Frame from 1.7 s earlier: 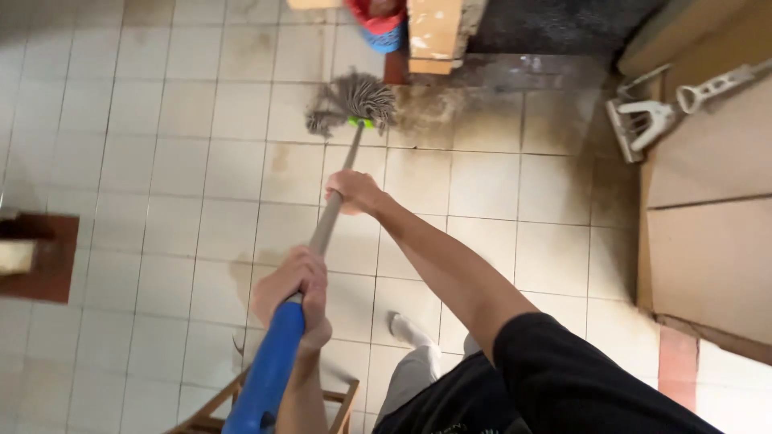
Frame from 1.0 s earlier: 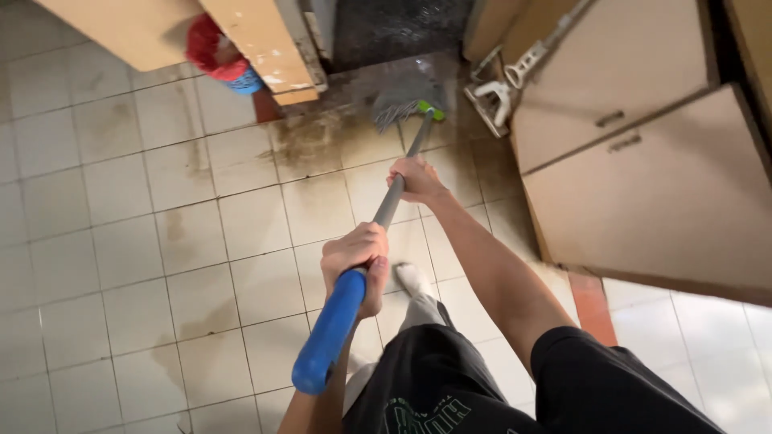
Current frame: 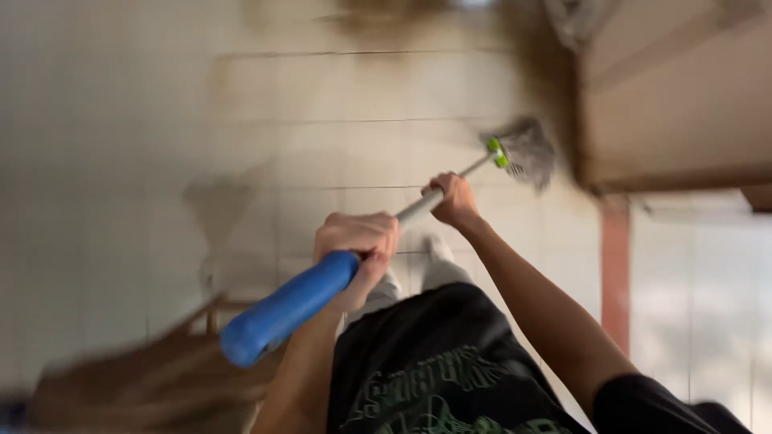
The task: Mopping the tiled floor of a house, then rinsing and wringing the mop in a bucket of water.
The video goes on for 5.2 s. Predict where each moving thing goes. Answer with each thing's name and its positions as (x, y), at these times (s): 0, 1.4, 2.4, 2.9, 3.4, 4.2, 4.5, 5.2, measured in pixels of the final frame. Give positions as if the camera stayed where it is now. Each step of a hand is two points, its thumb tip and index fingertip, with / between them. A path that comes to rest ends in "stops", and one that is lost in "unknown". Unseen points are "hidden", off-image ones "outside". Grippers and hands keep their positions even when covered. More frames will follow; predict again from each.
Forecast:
string mop with green head clamp and blue-gripped pole: (421, 207) (491, 368) (327, 405) (536, 299) (391, 226) (503, 158) (538, 131) (429, 54)
left hand: (381, 256)/(360, 267) outside outside (537, 379)/(524, 384) (371, 317)/(361, 333) (511, 164)/(497, 178) (552, 122)/(539, 135) (466, 51)/(462, 63)
right hand: (427, 193)/(430, 195) (482, 322)/(489, 316) (334, 333)/(342, 326) (527, 266)/(533, 263) (384, 211)/(390, 210) (496, 159)/(504, 159) (527, 139)/(529, 140) (405, 62)/(414, 66)

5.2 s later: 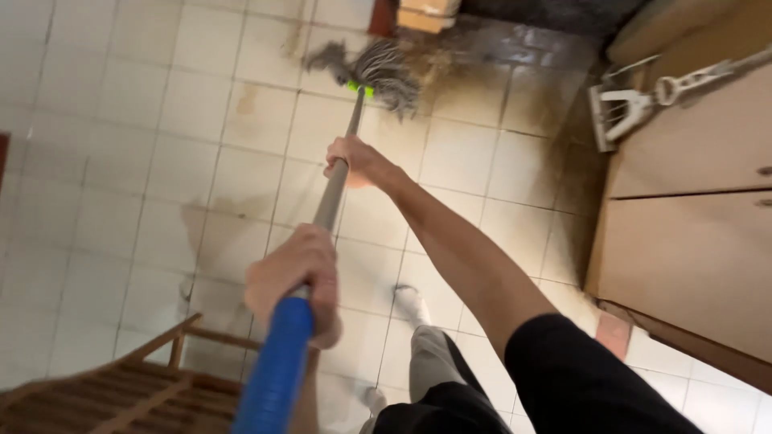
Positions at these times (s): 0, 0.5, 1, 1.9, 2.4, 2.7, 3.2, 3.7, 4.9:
string mop with green head clamp and blue-gripped pole: (332, 197) (468, 208) (369, 230) (366, 394) outside outside outside outside outside
left hand: (328, 276)/(324, 290) (454, 264)/(446, 278) (351, 329)/(346, 341) outside outside outside outside outside outside
right hand: (327, 168)/(338, 170) (469, 185)/(478, 190) (375, 187)/(386, 188) (366, 321)/(373, 315) outside outside outside outside outside

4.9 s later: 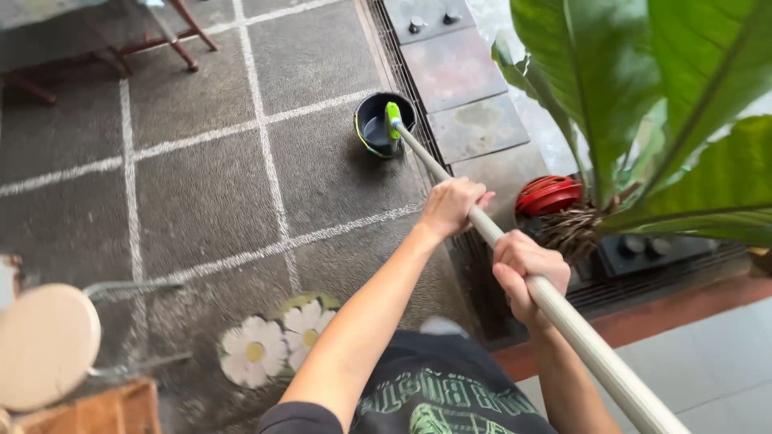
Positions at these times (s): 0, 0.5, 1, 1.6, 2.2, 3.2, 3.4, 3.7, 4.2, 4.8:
string mop with green head clamp and blue-gripped pole: (485, 225) (411, 129) (420, 103) (367, 51) (371, 106) (378, 72) (375, 68) (380, 90) (377, 58) (374, 48)
left hand: (489, 195)/(475, 202) (425, 131)/(413, 135) (413, 113)/(409, 113) (369, 95)/(378, 89) (362, 110)/(372, 112) (373, 77)/(383, 70) (371, 75)/(381, 69) (375, 85)/(382, 82) (377, 91)/(388, 89) (373, 86)/(377, 85)
right hand: (493, 258)/(514, 278) (404, 120)/(417, 127) (396, 69)/(402, 68) outside/(352, 0) (367, 101)/(368, 108) (381, 69)/(382, 78) (373, 65)/(373, 73) (368, 68)/(371, 70) (363, 10)/(369, 24) outside/(372, 3)

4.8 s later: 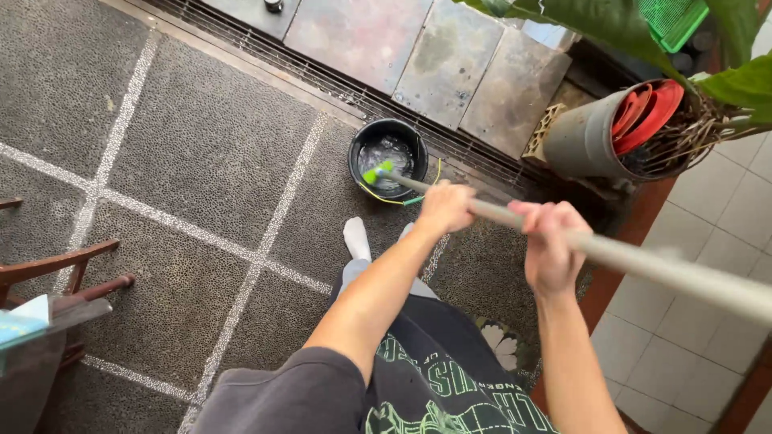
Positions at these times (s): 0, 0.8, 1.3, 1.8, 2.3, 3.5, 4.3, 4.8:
string mop with green head clamp and blue-gripped pole: (492, 212) (458, 201) (465, 187) (458, 218) (455, 200) (545, 209) (463, 202) (402, 173)
left hand: (468, 213)/(467, 206) (445, 199)/(444, 186) (563, 210)/(557, 210) (457, 207)/(446, 212) (539, 227)/(524, 233) (513, 201)/(507, 202) (467, 215)/(466, 201) (392, 191)/(388, 185)
right hand: (555, 212)/(546, 230) (486, 212)/(479, 231) (596, 228)/(576, 244) (478, 238)/(487, 257) unknown

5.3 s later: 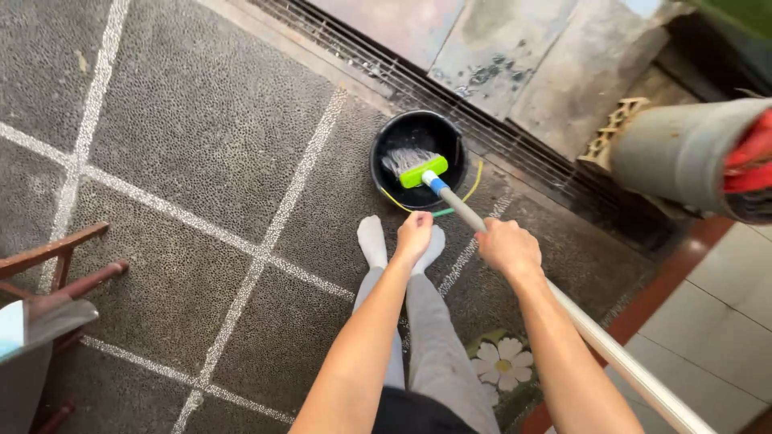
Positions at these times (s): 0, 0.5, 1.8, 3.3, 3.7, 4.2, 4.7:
string mop with green head clamp and blue-gripped pole: (470, 217) (496, 248) (491, 235) (519, 274) (505, 266) (518, 269) (519, 269)
left hand: (429, 213)/(429, 216) (437, 199)/(453, 206) (405, 203)/(488, 182) (479, 206)/(515, 201) (485, 211)/(502, 213) (505, 208)/(513, 219) (501, 201)/(514, 212)
right hand: (475, 235)/(484, 229) (519, 290)/(531, 279) (486, 271)/(500, 276) (520, 148)/(428, 177) (439, 157)/(423, 157) (439, 184)/(446, 173) (442, 175)/(451, 138)

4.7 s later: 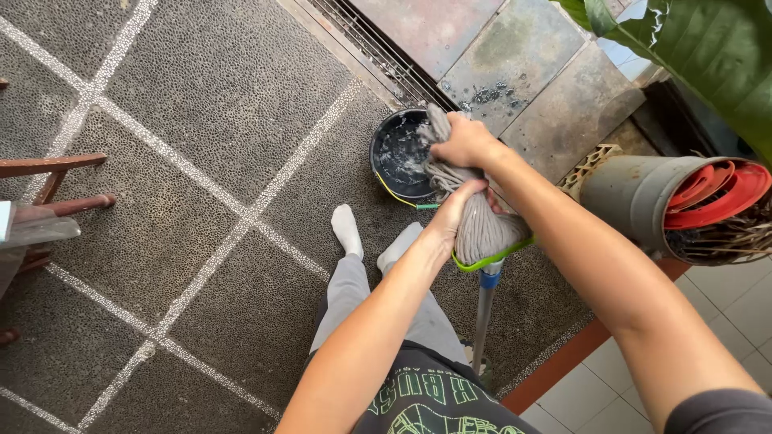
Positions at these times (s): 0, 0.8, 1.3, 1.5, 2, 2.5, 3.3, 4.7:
string mop with green head clamp and blue-gripped pole: (487, 244) (481, 245) (472, 235) (473, 232) (471, 229) (470, 227) (469, 244) (460, 224)
left hand: (483, 179)/(491, 191) (454, 158)/(487, 175) (445, 153)/(477, 168) (446, 154)/(478, 168) (445, 150)/(473, 166) (445, 150)/(477, 163) (466, 170)/(492, 181) (456, 141)/(475, 165)
right hand: (438, 154)/(451, 127) (468, 216)/(458, 201) (458, 186)/(459, 182) (462, 169)/(462, 170) (460, 197)/(459, 188) (480, 144)/(477, 143) (503, 131)/(430, 136) (491, 104)/(500, 85)

